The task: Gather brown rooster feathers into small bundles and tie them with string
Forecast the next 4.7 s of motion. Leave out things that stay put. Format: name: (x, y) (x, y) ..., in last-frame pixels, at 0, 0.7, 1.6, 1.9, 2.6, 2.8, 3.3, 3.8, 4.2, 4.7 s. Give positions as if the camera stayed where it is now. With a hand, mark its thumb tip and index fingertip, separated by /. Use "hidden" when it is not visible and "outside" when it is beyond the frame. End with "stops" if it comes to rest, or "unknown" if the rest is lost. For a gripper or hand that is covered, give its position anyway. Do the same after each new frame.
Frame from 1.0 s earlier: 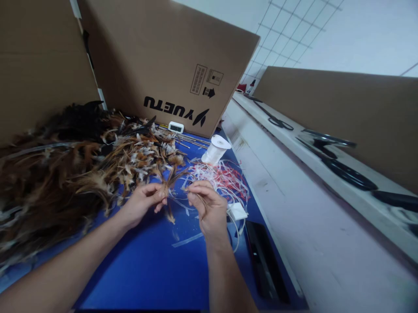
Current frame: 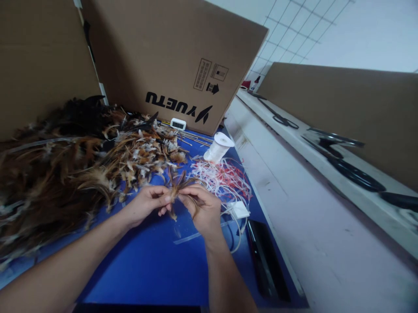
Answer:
small bundle of brown feathers: (174, 190) (175, 190) (175, 191) (176, 190) (168, 185) (166, 183) (150, 167) (153, 168) (155, 169) (163, 175)
single brown feather: (173, 214) (173, 214) (173, 214) (173, 214) (173, 214) (173, 214) (173, 214) (171, 212) (173, 210) (178, 200)
left hand: (174, 197)/(169, 206) (174, 198)/(170, 206) (173, 198)/(170, 205) (173, 196)/(169, 203) (161, 186)/(159, 194) (158, 184)/(156, 193) (148, 171)/(147, 176) (152, 173)/(150, 180) (154, 175)/(153, 181) (162, 179)/(161, 187)
right hand: (181, 195)/(178, 193) (180, 196)/(179, 196) (178, 197)/(177, 196) (179, 195)/(176, 195) (205, 182)/(202, 184) (197, 183)/(194, 185) (175, 207)/(173, 208) (176, 209)/(176, 212) (179, 209)/(176, 213) (180, 196)/(182, 195)

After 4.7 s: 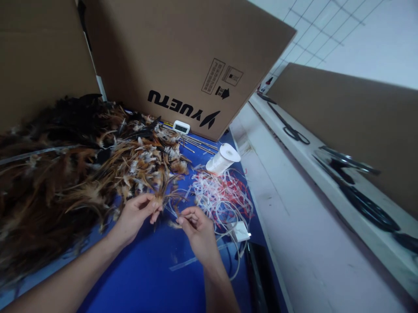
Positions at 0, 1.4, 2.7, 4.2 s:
small bundle of brown feathers: (162, 196) (172, 205) (176, 211) (177, 212)
single brown feather: (176, 222) (192, 211) hidden hidden
left hand: (161, 202)/(159, 209) (168, 210)/(167, 219) (173, 219)/(169, 229) (170, 215)/(168, 225)
right hand: (179, 218)/(181, 217) (200, 207)/(206, 205) (184, 213)/(189, 213) (195, 210)/(204, 206)

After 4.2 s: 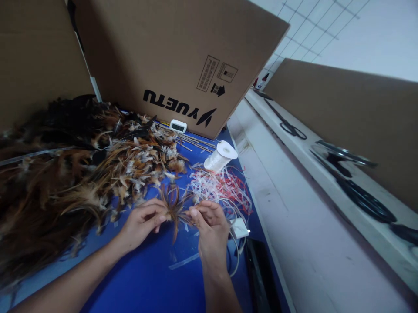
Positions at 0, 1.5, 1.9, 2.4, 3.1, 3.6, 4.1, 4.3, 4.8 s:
small bundle of brown feathers: (174, 211) (176, 216) (176, 216) (176, 216) (174, 215) (170, 213) (162, 205) (157, 201) (154, 196)
left hand: (167, 214)/(166, 224) (166, 218)/(168, 224) (167, 217)/(169, 222) (166, 218)/(169, 223) (165, 217)/(168, 223) (162, 214)/(164, 221) (155, 207)/(155, 214) (151, 202)/(152, 207) (150, 199)/(150, 206)
right hand: (192, 208)/(201, 204) (181, 216)/(188, 210) (180, 218)/(187, 210) (179, 218)/(185, 211) (203, 209)/(213, 205) (214, 207)/(219, 204) (192, 213)/(190, 213) (181, 222)/(176, 223) (171, 227)/(167, 232)

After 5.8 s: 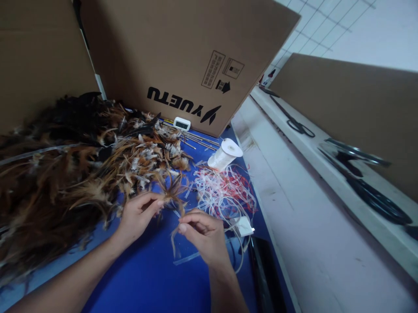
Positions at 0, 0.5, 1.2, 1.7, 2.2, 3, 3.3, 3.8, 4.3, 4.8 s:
small bundle of brown feathers: (169, 195) (173, 197) (175, 200) (178, 205) (179, 207) (180, 208) (178, 206) (172, 204) (166, 207) (158, 195)
thin brown feather: (174, 235) (184, 226) (182, 212) hidden hidden hidden hidden hidden hidden hidden
left hand: (161, 201)/(163, 203) (163, 203)/(165, 205) (166, 205)/(168, 208) (168, 209)/(170, 212) (167, 211)/(171, 213) (168, 213)/(170, 216) (166, 210)/(170, 213) (166, 207)/(167, 213) (163, 212)/(161, 219) (159, 203)/(156, 206)
right hand: (180, 225)/(179, 223) (187, 218)/(186, 219) (189, 213)/(181, 214) (185, 214)/(179, 218) (183, 215)/(177, 216) (181, 217)/(176, 222) (181, 217)/(177, 215) (187, 233)/(185, 228) (198, 217)/(194, 214) (175, 223)/(171, 222)

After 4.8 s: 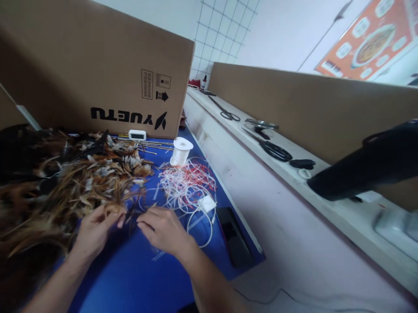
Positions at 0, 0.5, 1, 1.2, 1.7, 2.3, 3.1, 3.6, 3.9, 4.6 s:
small bundle of brown feathers: (119, 205) (130, 203) (134, 200) (136, 200) (136, 198) (139, 199) (141, 200) (141, 200) (139, 199) (145, 205)
short piece of red string: hidden hidden hidden hidden hidden hidden (198, 188) (194, 185) (168, 197) (153, 212)
left hand: (121, 212)/(120, 216) (130, 212)/(128, 215) (134, 210)/(132, 214) (135, 210)/(133, 214) (135, 208)/(134, 209) (137, 208)/(136, 212) (139, 207)/(139, 210) (138, 207)/(138, 209) (137, 208)/(137, 212) (144, 215)/(142, 221)
right hand: (140, 222)/(137, 224) (192, 205)/(190, 204) (185, 218)/(184, 218) (182, 220)/(180, 223) (191, 242)/(188, 246) (198, 193)/(198, 195) (200, 192)/(201, 196) (198, 186)/(202, 187) (177, 196)/(182, 197) (152, 212)/(156, 213)

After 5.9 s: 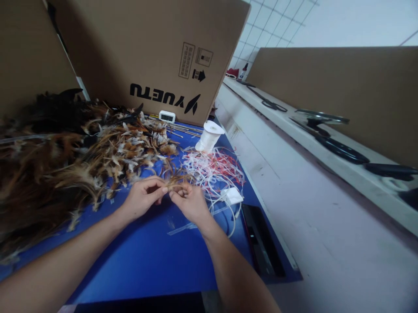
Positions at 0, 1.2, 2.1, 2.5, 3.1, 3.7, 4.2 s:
small bundle of brown feathers: (173, 183) (177, 197) (175, 184) (177, 196) (173, 180) (170, 178) (174, 182)
left hand: (169, 189)/(167, 195) (169, 205)/(174, 211) (165, 193)/(167, 199) (168, 204)/(173, 210) (162, 187)/(164, 190) (160, 190)/(163, 192) (162, 193)/(166, 195)

